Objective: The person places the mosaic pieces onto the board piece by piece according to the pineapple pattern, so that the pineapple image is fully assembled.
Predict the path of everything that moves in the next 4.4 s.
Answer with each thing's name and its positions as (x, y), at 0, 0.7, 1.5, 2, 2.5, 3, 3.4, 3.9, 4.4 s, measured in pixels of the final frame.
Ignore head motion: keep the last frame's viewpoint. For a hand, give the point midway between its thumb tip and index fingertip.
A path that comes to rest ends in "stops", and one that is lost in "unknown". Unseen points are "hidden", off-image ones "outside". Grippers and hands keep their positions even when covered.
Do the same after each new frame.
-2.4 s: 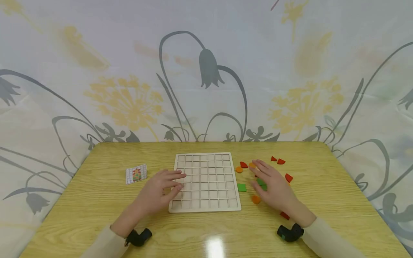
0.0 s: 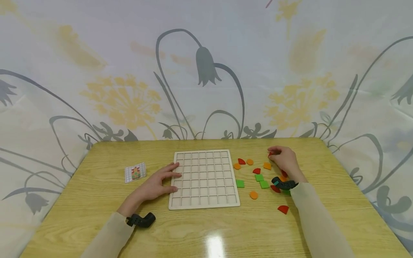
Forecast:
red triangle tile: (270, 153) (256, 150) (206, 157) (202, 161) stops
right hand: (269, 153) (257, 150) (208, 157) (203, 160) (203, 159) (215, 152) (241, 149) (265, 159) (266, 166)

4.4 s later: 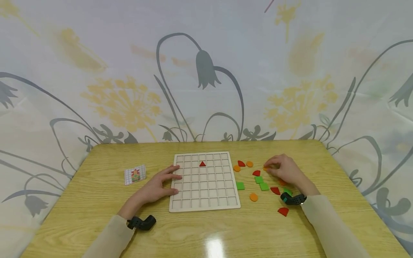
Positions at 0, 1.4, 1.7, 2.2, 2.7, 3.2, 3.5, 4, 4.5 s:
orange square tile: (267, 168) (209, 168) (203, 169) stops
right hand: (266, 168) (212, 167) (206, 167) (206, 168) (212, 163) (244, 157) (260, 156) (285, 156) (289, 159)

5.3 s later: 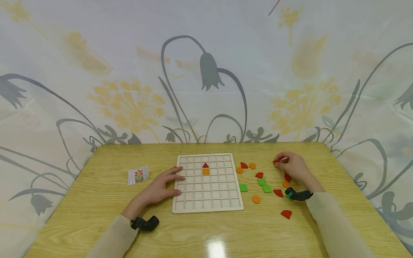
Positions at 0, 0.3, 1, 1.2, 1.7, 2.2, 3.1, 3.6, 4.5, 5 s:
red quarter-circle tile: (276, 163) (260, 162) (230, 166) (224, 167) (214, 169) stops
right hand: (275, 162) (260, 162) (229, 166) (225, 167) (217, 167) (216, 167) (215, 170) (217, 168) (243, 165) (244, 163)

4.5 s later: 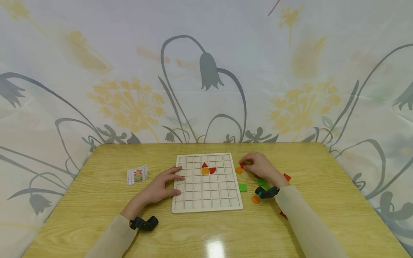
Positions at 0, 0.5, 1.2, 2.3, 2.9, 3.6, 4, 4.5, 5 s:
red quarter-circle tile: (243, 165) (245, 163) (228, 162) (198, 170) stops
right hand: (242, 165) (243, 163) (225, 162) (200, 168) (202, 166) (247, 161) (257, 165) (255, 165) (251, 160)

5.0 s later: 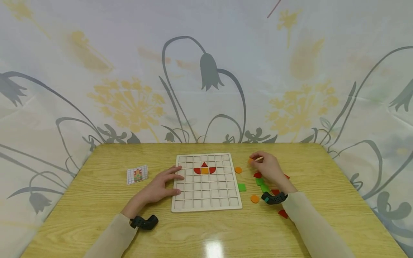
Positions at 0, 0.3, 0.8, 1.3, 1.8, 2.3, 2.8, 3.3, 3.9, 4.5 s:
orange circle tile: (250, 162) (241, 164) (215, 172) (207, 177) stops
right hand: (251, 160) (240, 163) (217, 171) (207, 176) (207, 177) (208, 176) (234, 167) (259, 169) stops

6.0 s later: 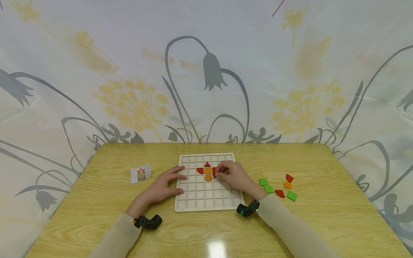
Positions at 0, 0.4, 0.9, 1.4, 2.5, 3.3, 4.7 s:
red quarter-circle tile: (289, 178) (289, 178) (289, 178) (289, 178) (288, 177) (287, 174) (221, 170)
right hand: (217, 174) (217, 176) (219, 174) (249, 165) (286, 175) (285, 174) (223, 169)

